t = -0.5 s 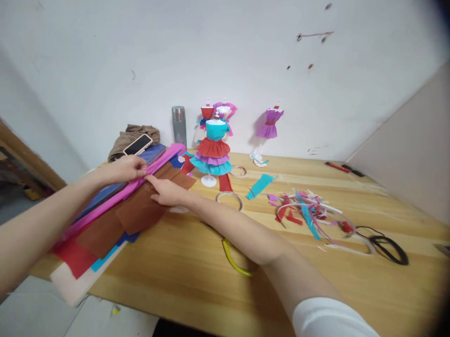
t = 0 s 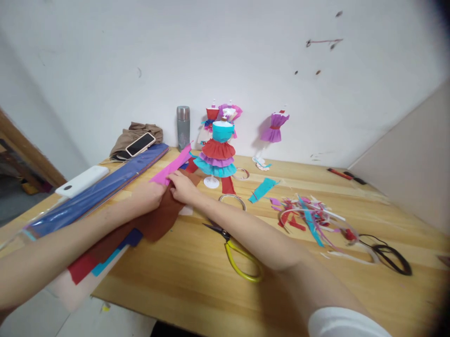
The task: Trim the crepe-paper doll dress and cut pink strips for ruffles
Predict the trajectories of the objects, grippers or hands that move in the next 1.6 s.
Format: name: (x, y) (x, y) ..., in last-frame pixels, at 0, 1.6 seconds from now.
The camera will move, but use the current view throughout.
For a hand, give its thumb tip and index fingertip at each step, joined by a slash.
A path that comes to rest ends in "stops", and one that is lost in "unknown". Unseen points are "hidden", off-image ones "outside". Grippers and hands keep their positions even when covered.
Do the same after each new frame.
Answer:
large magenta crepe paper sheet: (163, 175) (108, 202)
left hand: (164, 190)/(163, 196) (146, 179)/(142, 180)
right hand: (173, 188)/(166, 180) (167, 194)/(156, 185)

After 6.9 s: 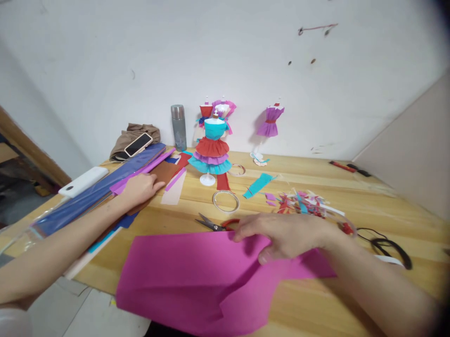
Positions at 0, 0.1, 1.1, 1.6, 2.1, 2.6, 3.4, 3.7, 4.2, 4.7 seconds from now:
light purple crepe paper sheet: (137, 175) (139, 172) (142, 176) (146, 175) (146, 175) (146, 175) (143, 174) (161, 161) (152, 175) (149, 178)
brown crepe paper sheet: (153, 185) (153, 185) (153, 185) (153, 185) (153, 185) (153, 185) (153, 185) (153, 185) (145, 199) (139, 199)
dark blue crepe paper sheet: (127, 221) (127, 221) (127, 221) (127, 221) (127, 221) (127, 221) (127, 221) (127, 221) (127, 221) (136, 214)
small pale pink paper piece: (173, 191) (173, 191) (173, 191) (181, 190) (180, 188) (180, 185) (186, 189) stops
left hand: (164, 181)/(155, 184) (159, 176)/(151, 178) (166, 182)/(163, 171) (180, 184)/(184, 175) (181, 183)/(185, 173) (179, 178)/(177, 182) (177, 170)/(172, 169) (166, 166)/(162, 170) (169, 169)/(173, 168) (163, 161)/(163, 164)
right hand: (260, 264)/(232, 243) (260, 263)/(232, 242) (256, 258)/(233, 244) (252, 254)/(232, 244) (248, 252)/(232, 244) (245, 250)/(230, 244) (245, 249)/(231, 244) stops

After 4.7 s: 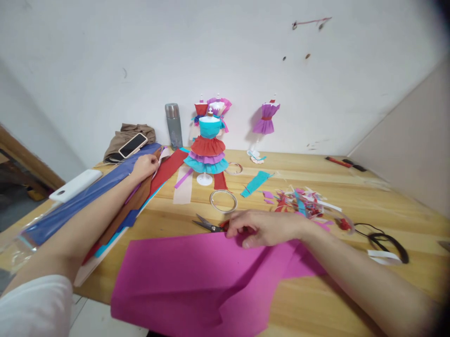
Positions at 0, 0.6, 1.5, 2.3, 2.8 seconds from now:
light purple crepe paper sheet: (144, 181) (138, 178) (148, 172) (145, 174) hidden
left hand: (158, 163)/(158, 166) (179, 173)/(178, 176) (166, 179)/(152, 179) (154, 180)/(146, 180) unknown
right hand: (242, 248)/(230, 245) (240, 247)/(230, 246) (197, 214)/(182, 204) (174, 201)/(177, 194) (175, 204)/(177, 196)

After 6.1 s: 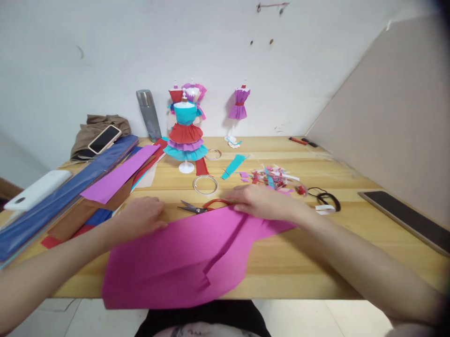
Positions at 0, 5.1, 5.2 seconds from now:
large magenta crepe paper sheet: (190, 253) (150, 203) (150, 203)
scissors with yellow and red handles: (202, 208) (268, 183) (260, 182)
left hand: (165, 218)/(157, 218) (174, 214)/(179, 217) (186, 228)/(185, 237)
right hand: (237, 206)/(221, 204) (258, 188)/(261, 182) (250, 189)/(253, 181)

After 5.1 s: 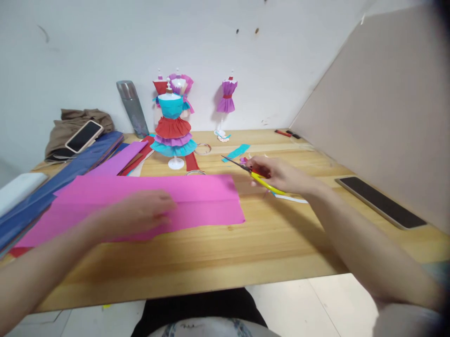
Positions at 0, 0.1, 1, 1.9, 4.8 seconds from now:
large magenta crepe paper sheet: (137, 201) (137, 201) (149, 204) (149, 206) (133, 202)
scissors with yellow and red handles: (256, 176) (249, 175) (252, 180) (247, 193) hidden
left hand: (165, 213)/(170, 216) (178, 226)/(177, 235) (183, 222)/(189, 217) (210, 261)/(212, 229) (206, 203)/(206, 211)
right hand: (247, 181)/(249, 175) (239, 182)/(242, 175) (240, 190)/(242, 182) (236, 202)/(239, 197) unknown

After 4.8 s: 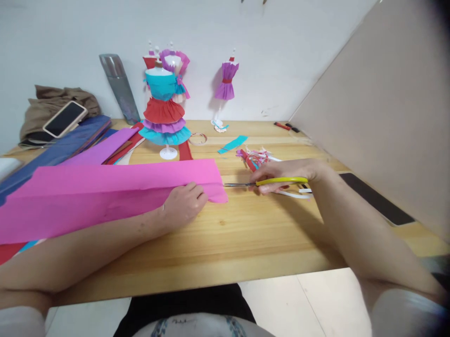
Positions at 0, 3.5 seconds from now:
large magenta crepe paper sheet: (116, 195) (145, 181)
left hand: (197, 196)/(197, 204) (128, 171)/(130, 173)

